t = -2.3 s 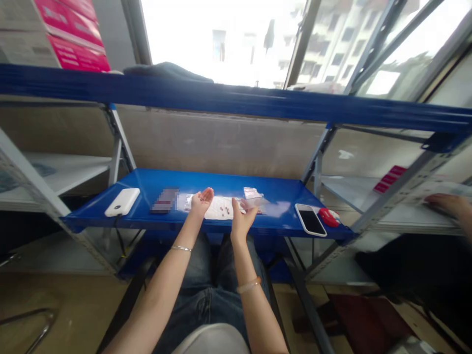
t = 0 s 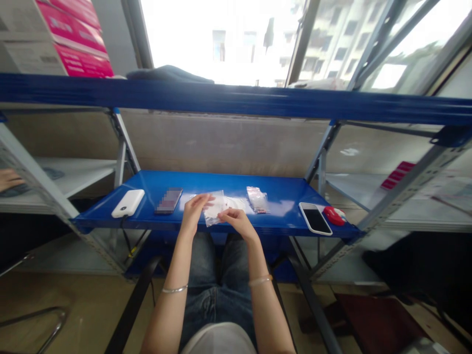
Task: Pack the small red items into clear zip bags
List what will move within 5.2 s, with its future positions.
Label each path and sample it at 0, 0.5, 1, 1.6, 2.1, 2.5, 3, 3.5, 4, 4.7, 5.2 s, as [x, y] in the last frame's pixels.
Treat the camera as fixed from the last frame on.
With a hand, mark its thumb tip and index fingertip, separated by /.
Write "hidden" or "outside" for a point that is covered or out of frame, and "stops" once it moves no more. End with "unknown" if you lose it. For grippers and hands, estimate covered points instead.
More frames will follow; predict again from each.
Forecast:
clear zip bag: [215, 208] [216, 214] [224, 203] [232, 204] [219, 200] [219, 201] [219, 203] [219, 204] [220, 204] [219, 205] [216, 207]
left hand: [209, 195]/[211, 196] [212, 202]/[209, 197] [214, 203]/[216, 204] [223, 215]/[222, 216] [215, 206]/[216, 208] [216, 206]/[216, 208] [218, 209]/[218, 211] [220, 210]/[221, 213] [219, 209]/[220, 212] [218, 210]/[218, 214] [210, 210]/[208, 216]
right hand: [220, 215]/[219, 218] [222, 212]/[220, 216] [230, 205]/[227, 208] [233, 202]/[230, 198] [227, 208]/[226, 211] [228, 207]/[228, 210] [226, 208]/[225, 210] [224, 209]/[223, 212] [226, 208]/[225, 210] [222, 211]/[220, 213] [222, 209]/[217, 218]

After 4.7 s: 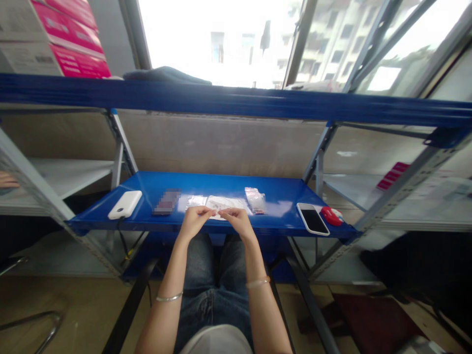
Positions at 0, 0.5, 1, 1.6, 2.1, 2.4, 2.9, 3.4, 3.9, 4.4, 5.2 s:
clear zip bag: [217, 206] [214, 207] [194, 203] stops
clear zip bag: hidden hidden [255, 200] [255, 200] [255, 200] [255, 201] [257, 202] [222, 200] [217, 201] [221, 209] [222, 218]
bunch of small red items: hidden hidden hidden hidden hidden [259, 209] [258, 208] [230, 206] [223, 211] [223, 215] [225, 223]
left hand: [216, 211]/[216, 214] [207, 210]/[206, 217] [192, 205]/[194, 204] [201, 208]/[204, 203] [207, 214]/[209, 214] [207, 211]/[208, 211] [210, 203]/[212, 200] [214, 198]/[215, 197] [213, 197]/[213, 197] [222, 204]/[225, 205] [223, 209]/[221, 212]
right hand: [220, 212]/[218, 214] [220, 210]/[215, 218] [234, 210]/[229, 215] [245, 218]/[239, 214] [255, 214]/[259, 209] [260, 214]/[260, 211] [263, 204]/[265, 203] [233, 203]/[233, 201] [225, 200]/[224, 213] [226, 198]/[221, 211] [223, 204]/[225, 215]

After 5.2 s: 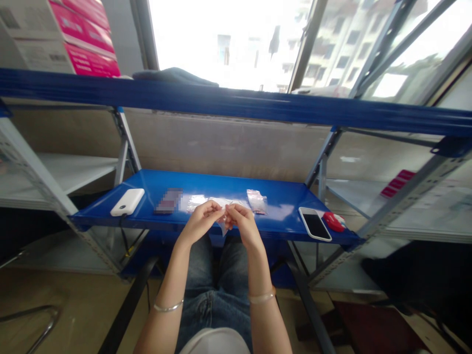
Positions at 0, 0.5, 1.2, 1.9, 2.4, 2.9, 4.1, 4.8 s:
clear zip bag: [224, 219] [224, 221] [223, 225] [224, 218] [221, 215] [215, 215] [214, 213] [215, 210]
left hand: [225, 210]/[223, 214] [227, 213]/[225, 221] [226, 212]/[224, 221] [222, 214]/[222, 221] [218, 215]/[222, 212] [215, 215]/[218, 206] stops
right hand: [226, 205]/[227, 216] [226, 204]/[230, 218] [224, 205]/[225, 218] [225, 211]/[228, 221] [223, 211]/[226, 220] [215, 212]/[218, 222] [219, 209]/[216, 212] [221, 205]/[210, 212]

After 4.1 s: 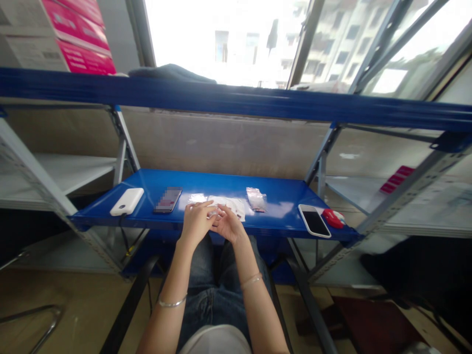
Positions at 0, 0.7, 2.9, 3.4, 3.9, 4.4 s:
clear zip bag: [214, 211] [215, 208] [220, 206] [221, 207] [253, 205] [258, 206]
bunch of small red items: hidden hidden [216, 211] [217, 213] [205, 208] hidden
left hand: [215, 213]/[219, 210] [213, 211]/[217, 207] [213, 210]/[215, 206] [213, 209]/[219, 203] [202, 200]/[205, 202] [209, 191]/[213, 201]
right hand: [218, 207]/[215, 210] [221, 203]/[210, 210] [206, 214]/[224, 199] [205, 213]/[225, 198] [242, 201]/[255, 203] [248, 202]/[261, 205]

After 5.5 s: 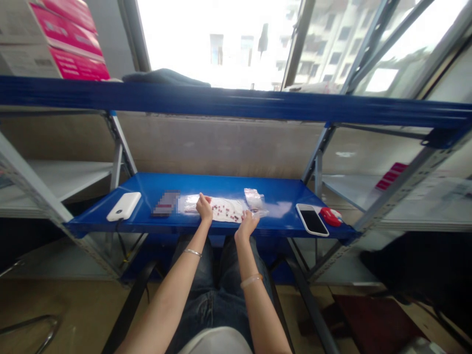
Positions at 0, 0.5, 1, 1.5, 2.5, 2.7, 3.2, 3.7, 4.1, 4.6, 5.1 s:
clear zip bag: hidden [239, 202] [220, 197] [220, 197] [217, 196] [216, 195] [218, 196] [217, 197] [218, 198] [220, 196] [223, 197]
left hand: [200, 193]/[210, 200] [223, 208]/[225, 214] [215, 206]/[216, 210] [210, 205]/[210, 209] [213, 208]/[211, 210] [212, 207]/[211, 210] [213, 208]/[212, 211] [216, 210]/[218, 211] stops

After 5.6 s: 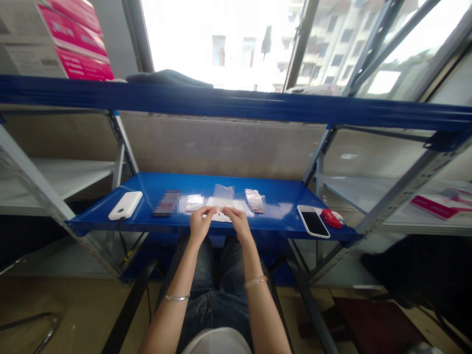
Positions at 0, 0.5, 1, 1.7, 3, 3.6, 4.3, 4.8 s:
clear zip bag: [223, 198] [204, 196] [192, 203] stops
clear zip bag: [254, 201] [254, 201] [254, 201] [254, 201] [254, 201] [217, 204] [222, 214] [222, 215]
left hand: [215, 208]/[217, 211] [199, 206]/[200, 206] [187, 212]/[186, 209] [190, 208]/[188, 205] [212, 209]/[216, 205] [213, 202]/[213, 201] [222, 210]/[225, 206] [225, 213]/[226, 211]
right hand: [225, 208]/[221, 211] [223, 208]/[220, 206] [197, 227]/[194, 219] [195, 226]/[194, 215] [260, 212]/[258, 210] [228, 206]/[226, 209] [226, 202]/[224, 212] [224, 205]/[227, 214]

